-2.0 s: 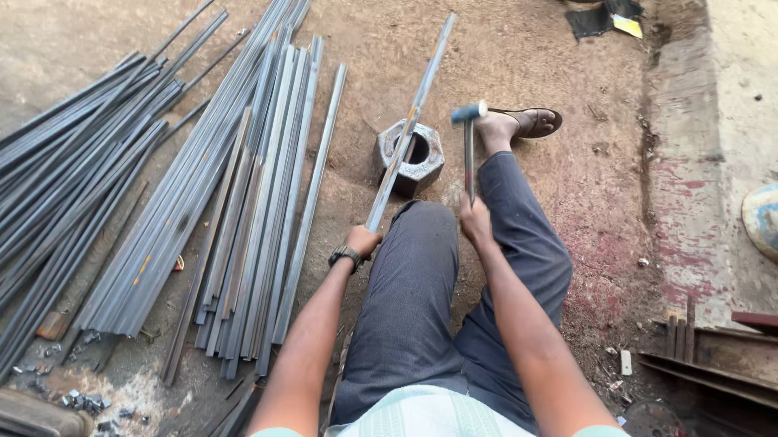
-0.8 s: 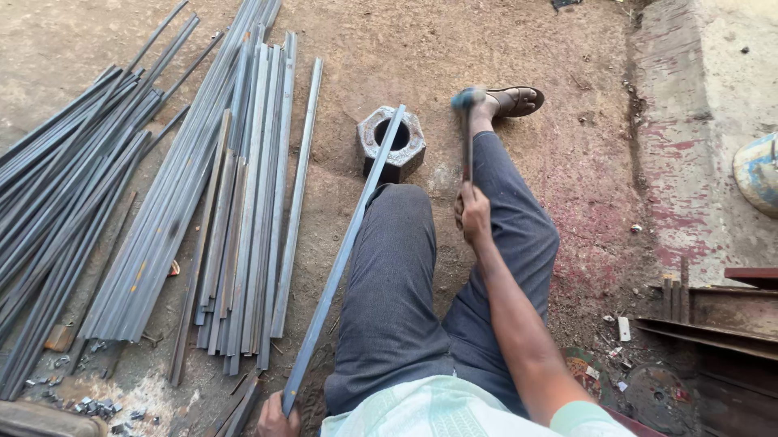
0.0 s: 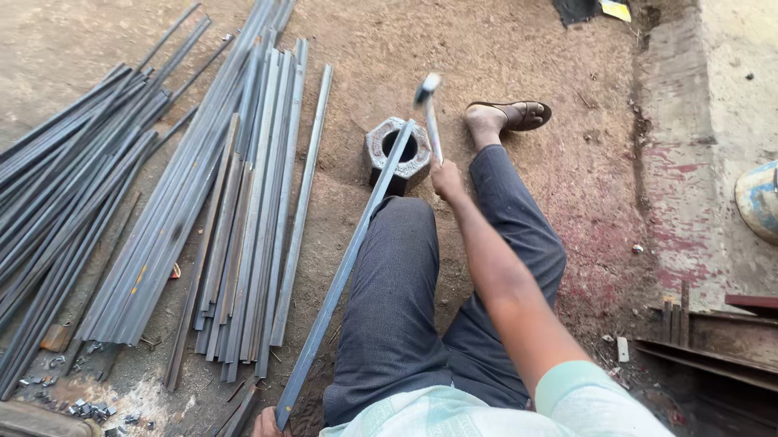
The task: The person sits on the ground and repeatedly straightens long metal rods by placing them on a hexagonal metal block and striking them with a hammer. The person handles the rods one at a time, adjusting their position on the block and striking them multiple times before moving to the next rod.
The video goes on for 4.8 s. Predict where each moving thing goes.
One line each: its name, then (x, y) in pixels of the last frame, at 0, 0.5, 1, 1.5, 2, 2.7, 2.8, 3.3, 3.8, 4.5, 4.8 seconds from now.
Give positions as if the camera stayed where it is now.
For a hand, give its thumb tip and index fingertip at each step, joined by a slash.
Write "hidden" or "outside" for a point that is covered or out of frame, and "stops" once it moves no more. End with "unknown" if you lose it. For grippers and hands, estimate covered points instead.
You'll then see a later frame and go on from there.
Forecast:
blue-headed hammer: (432, 119) (448, 225) (450, 229) (433, 245) (428, 246) (421, 249) (422, 244) (436, 244) (434, 244) (435, 237) (439, 239)
long steel rod: (348, 261) (357, 227) (314, 304) outside outside outside hidden hidden hidden hidden hidden
long steel rod: (303, 204) (303, 204) (303, 204) (303, 204) (303, 204) (303, 204) (303, 204) (303, 204) (287, 202) (344, 154) (397, 119)
left hand: (286, 407)/(276, 403) (318, 332)/(295, 312) (326, 303)/(312, 296) outside outside outside outside (256, 309)/(253, 301) (286, 315)/(285, 316) (322, 259)/(336, 254) (367, 155)/(396, 159)
right hand: (435, 153)/(434, 169) (436, 250)/(441, 261) (431, 257)/(432, 261) (404, 265)/(407, 267) (374, 287)/(377, 286) (405, 259)/(407, 258) (405, 255)/(411, 257) (424, 263)/(435, 272) (422, 277)/(430, 285) stops

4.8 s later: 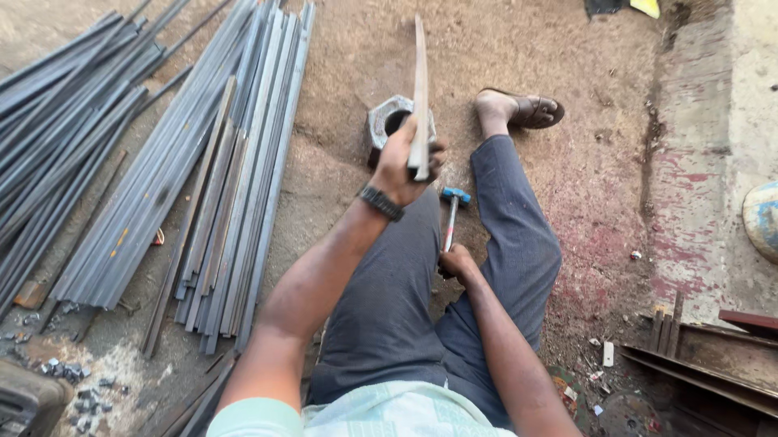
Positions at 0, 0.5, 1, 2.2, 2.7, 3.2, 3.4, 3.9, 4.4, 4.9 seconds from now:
blue-headed hammer: (452, 218) (454, 219) (450, 195) (635, 156) (444, 104) (438, 105) (436, 123) (454, 199) (453, 204) (451, 186)
long steel rod: (421, 97) (428, 86) (385, 123) (405, 135) (390, 157) (364, 189) (377, 186) (404, 146) (440, 107) (384, 144)
left hand: (403, 119)/(430, 126) (392, 83)/(441, 98) (365, 193)/(367, 208) (344, 248)/(340, 244) (333, 271)/(331, 267) (306, 310)/(305, 301) (311, 313)/(308, 304) (372, 183)/(399, 193) (413, 95)/(452, 113) (362, 221)/(358, 220)
right hand: (432, 252)/(437, 259) (443, 237)/(441, 245) (451, 220)/(439, 231) (537, 161)/(518, 146) (446, 160)/(449, 165) (458, 157)/(472, 155) (433, 179)/(442, 181) (446, 233)/(454, 241) (441, 231)/(450, 240) (443, 209)/(443, 226)

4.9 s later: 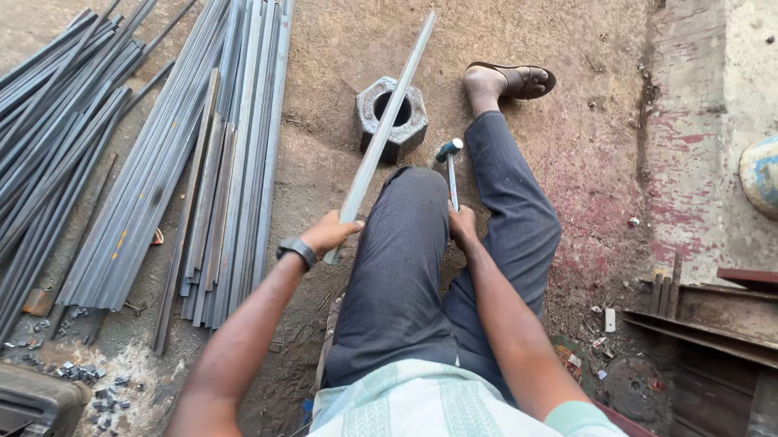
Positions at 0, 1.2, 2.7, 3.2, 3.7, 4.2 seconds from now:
blue-headed hammer: (452, 176) (649, 235) (449, 194) (454, 177) (672, 186) (453, 145)
long steel rod: (382, 136) (386, 149) (436, 104) (396, 128) (405, 75) (407, 77)
left hand: (364, 219)/(359, 218) (331, 280)/(330, 271) (403, 99)/(446, 116) (367, 216)/(359, 191) (386, 178)/(368, 151) (373, 184)/(365, 152)
right hand: (446, 200)/(447, 217) (511, 153)/(498, 128) (438, 217)/(451, 226) (452, 200)/(453, 216) (578, 175)/(555, 164) (437, 191)/(442, 193)

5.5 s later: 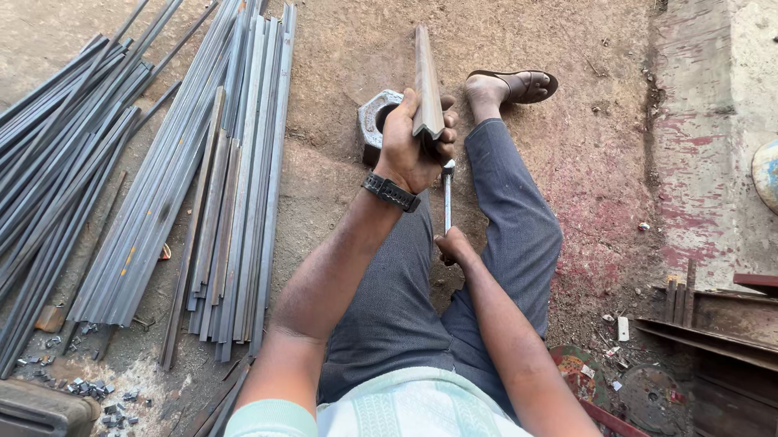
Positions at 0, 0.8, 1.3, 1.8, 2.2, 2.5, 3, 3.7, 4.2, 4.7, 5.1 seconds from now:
blue-headed hammer: (447, 198) (447, 216) (448, 214) (444, 213) (442, 205) (446, 200) (680, 216) (422, 177) (430, 197) (438, 217) (439, 213)
long steel rod: (427, 83) (420, 84) (418, 81) (415, 82) (412, 105) (378, 162) (356, 209) (349, 215) (425, 121) (420, 117) (420, 115)
left hand: (404, 91)/(450, 102) (381, 99)/(436, 94) (384, 94)/(442, 97) (380, 93)/(438, 98) (403, 107)/(418, 124) (355, 240)/(350, 231) (309, 349)/(301, 336) (330, 304)/(327, 296) (397, 126)/(439, 149) (382, 118)/(436, 130) (382, 117)/(432, 117)
right hand: (437, 239)/(445, 240) (435, 242)/(441, 243) (435, 241)/(442, 246) (440, 243)/(448, 241) (443, 238)/(450, 239) (444, 226)/(450, 236) (580, 206)/(554, 191) (428, 221)/(424, 215) (426, 227)/(425, 237) (423, 233)/(430, 244) (422, 232)/(430, 243)

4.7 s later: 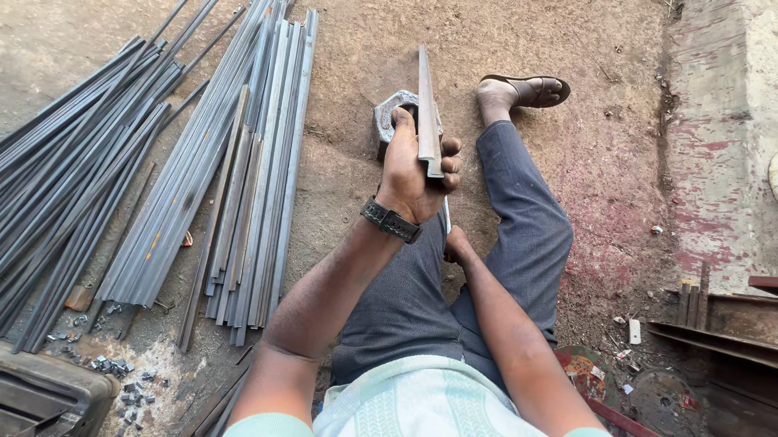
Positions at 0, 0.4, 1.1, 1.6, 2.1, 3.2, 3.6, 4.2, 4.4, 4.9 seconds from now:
blue-headed hammer: (446, 216) (447, 212) (446, 199) (568, 136) (442, 156) (447, 222) (447, 220) (563, 130) (599, 139) (453, 171)
long steel rod: (427, 113) (427, 111) (407, 133) (412, 95) (421, 99) (451, 91) (450, 103) (405, 129) (409, 124) (390, 153)
left hand: (389, 113)/(443, 125) (389, 112)/(439, 113) (402, 167)/(408, 174) (377, 200)/(367, 183) (386, 192)/(376, 179) (423, 92)/(463, 117) (427, 104)/(462, 128) (370, 248)/(365, 254) (369, 252)/(366, 255) (361, 248)/(368, 249)
right hand: (431, 232)/(438, 243) (430, 230)/(438, 242) (435, 220)/(438, 237) (520, 191)/(502, 193) (444, 195)/(447, 205) (437, 243)/(443, 245) (440, 234)/(442, 242) (522, 193)/(543, 174) (503, 155)/(514, 148) (461, 211)/(468, 185)

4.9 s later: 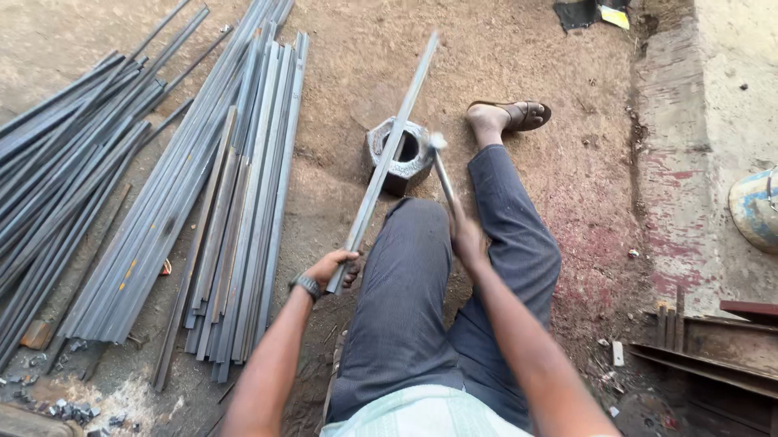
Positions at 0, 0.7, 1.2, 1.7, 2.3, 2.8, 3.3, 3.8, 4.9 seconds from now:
blue-headed hammer: (445, 180) (463, 203) (462, 205) (461, 209) (459, 210) (467, 216) hidden hidden (450, 230)
long steel rod: (384, 161) (431, 104) (436, 104) (402, 140) (335, 239) (234, 230) outside outside hidden
left hand: (356, 256)/(363, 257) (405, 97)/(442, 114) (405, 92)/(441, 106) (396, 158)/(401, 176) (313, 387)/(302, 378) (309, 429)/(294, 424) outside outside (258, 351)/(261, 350)
right hand: (454, 218)/(460, 193) (456, 247)/(453, 220) (445, 248)/(469, 219) (449, 243)/(454, 245) (447, 240)/(453, 248) (453, 253)/(452, 244) (407, 267)/(412, 265) (398, 280)/(404, 280) (450, 254)/(455, 257)

